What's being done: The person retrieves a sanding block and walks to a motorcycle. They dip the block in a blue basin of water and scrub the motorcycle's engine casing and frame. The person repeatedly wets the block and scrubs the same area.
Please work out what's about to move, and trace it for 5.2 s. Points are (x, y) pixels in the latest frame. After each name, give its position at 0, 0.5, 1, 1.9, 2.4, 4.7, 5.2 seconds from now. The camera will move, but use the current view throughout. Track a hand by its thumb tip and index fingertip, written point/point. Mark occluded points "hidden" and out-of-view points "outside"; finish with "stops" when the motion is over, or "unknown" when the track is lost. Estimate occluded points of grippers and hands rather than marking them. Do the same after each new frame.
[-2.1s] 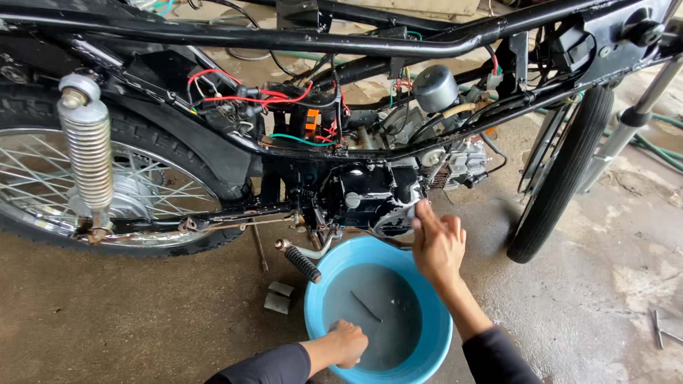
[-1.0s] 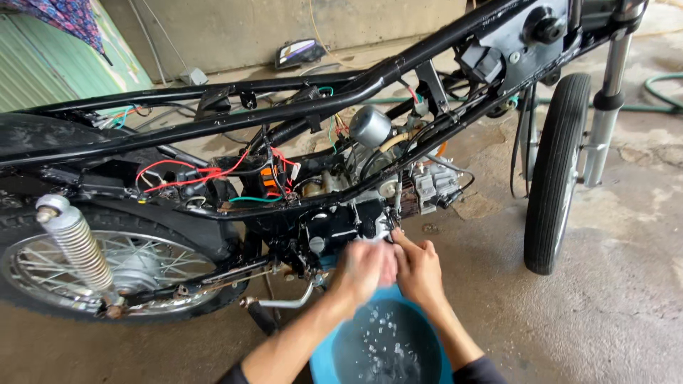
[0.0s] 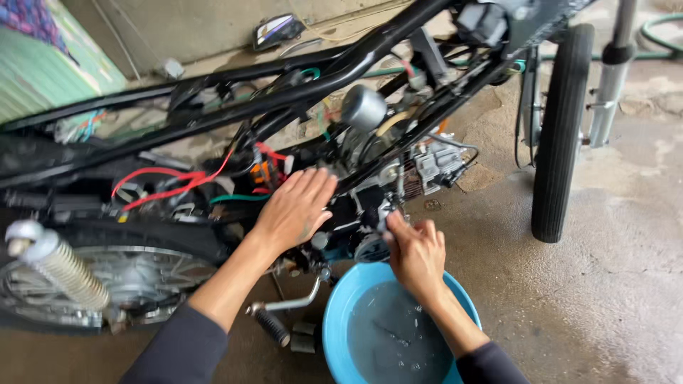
dark gray sanding block: (385, 226) (352, 248) (332, 266) (378, 258) (391, 254) (411, 283) (384, 251)
left hand: (328, 214)/(333, 179) (339, 202)/(327, 177) (341, 197)/(323, 177) (339, 200)/(327, 176) (390, 285)/(376, 243) (397, 305)/(409, 275) (366, 282)/(388, 259)
right hand: (385, 236)/(387, 217) (348, 254)/(350, 235) (335, 273)/(333, 257) (383, 262)/(376, 243) (398, 248)/(392, 251) unknown

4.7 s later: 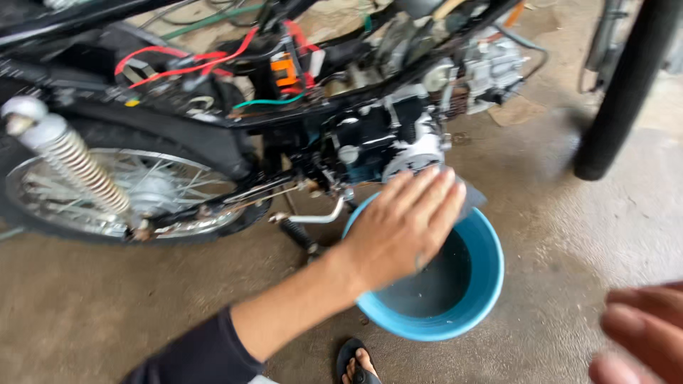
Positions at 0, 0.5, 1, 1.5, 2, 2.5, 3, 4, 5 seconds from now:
dark gray sanding block: (461, 198) (418, 174) (403, 176) (411, 166) (407, 170) (437, 161) (424, 165) (423, 167) (390, 168)
left hand: (442, 221)/(459, 189) (395, 205)/(422, 183) (379, 209)/(405, 192) (392, 190)/(412, 177) (387, 196)/(415, 179) (415, 196)/(442, 172) (399, 190)/(422, 176) (397, 197)/(425, 177) (376, 199)/(402, 179)

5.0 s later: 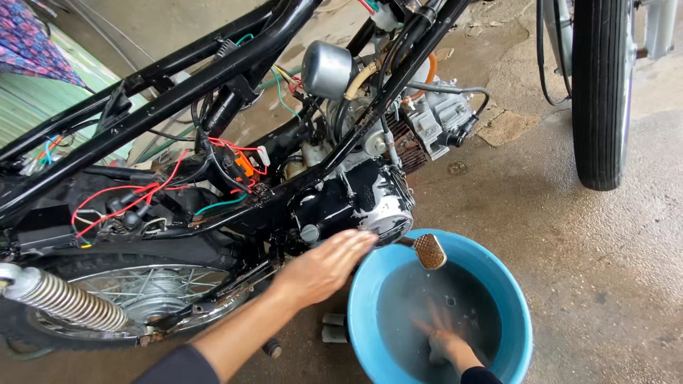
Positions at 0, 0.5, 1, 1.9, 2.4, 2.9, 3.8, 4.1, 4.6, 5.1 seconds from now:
dark gray sanding block: (363, 237) (380, 241) (412, 218) (384, 231) hidden hidden (352, 278) (391, 262) (369, 246) (366, 248)
left hand: (355, 273)/(378, 245) (368, 274)/(387, 244) (395, 255)/(416, 228) (367, 262)/(393, 238) (347, 275)/(376, 253) (322, 282)/(346, 261) (337, 327)/(356, 309) (294, 292)/(313, 272) (197, 116)/(155, 66) (214, 110)/(161, 107)

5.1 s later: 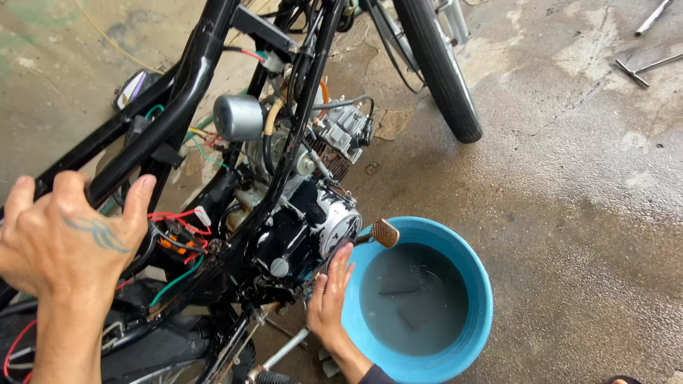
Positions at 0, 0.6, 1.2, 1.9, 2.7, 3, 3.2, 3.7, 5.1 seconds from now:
dark gray sanding block: (338, 254) (340, 251) (344, 239) (333, 257) (349, 232) (349, 236) (339, 246) hidden (351, 231)
left hand: (146, 179)/(80, 196) (134, 179)/(77, 205) (126, 182)/(81, 202) (289, 208)/(258, 175) (288, 189)/(260, 196) (284, 188)/(258, 199) (284, 189)/(258, 198) (287, 184)/(260, 202) (286, 183)/(263, 205)
right hand: (326, 269)/(346, 245) (333, 265)/(351, 238) (330, 256)/(356, 234) (325, 267)/(343, 242) (335, 250)/(353, 228) (335, 250)/(355, 230) (327, 260)/(346, 237) (322, 265)/(345, 243) (340, 250)/(358, 231)

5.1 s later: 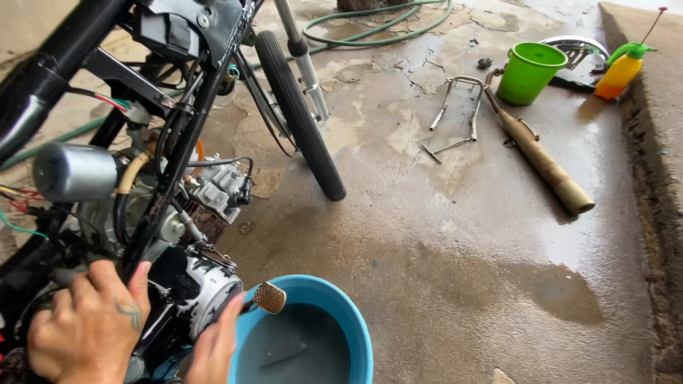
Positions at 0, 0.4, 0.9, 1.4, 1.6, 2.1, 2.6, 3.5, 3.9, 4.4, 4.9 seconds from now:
dark gray sanding block: (229, 303) (240, 297) (219, 320) (219, 322) (207, 339) (233, 295) (196, 338) (220, 315) (197, 341) (228, 281) (203, 325)
right hand: (215, 328)/(237, 301) (221, 319)/(247, 295) (203, 341)/(225, 310) (201, 352)/(224, 316) (193, 361)/(219, 321) (216, 319)/(241, 289) (182, 368)/(210, 324) (205, 338)/(230, 300) (179, 367)/(212, 323) (210, 313)/(235, 281) (184, 358)/(213, 313)

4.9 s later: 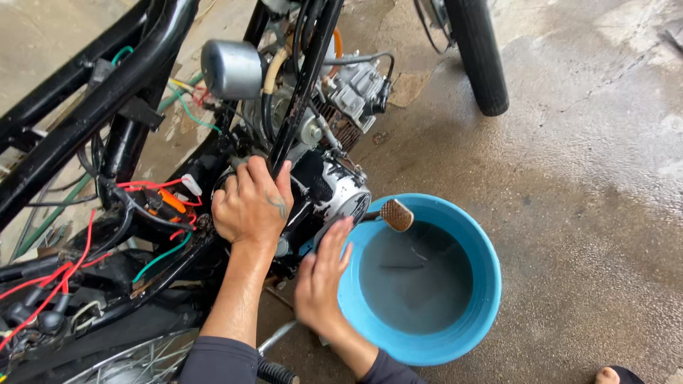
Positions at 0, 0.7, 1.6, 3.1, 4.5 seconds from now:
dark gray sanding block: (334, 228) (346, 217) (333, 230) (361, 218) (376, 204)
right hand: (318, 251)/(342, 219) (323, 240)/(349, 209) (317, 252)/(342, 219) (345, 237)/(365, 211) (364, 225)/(382, 200)

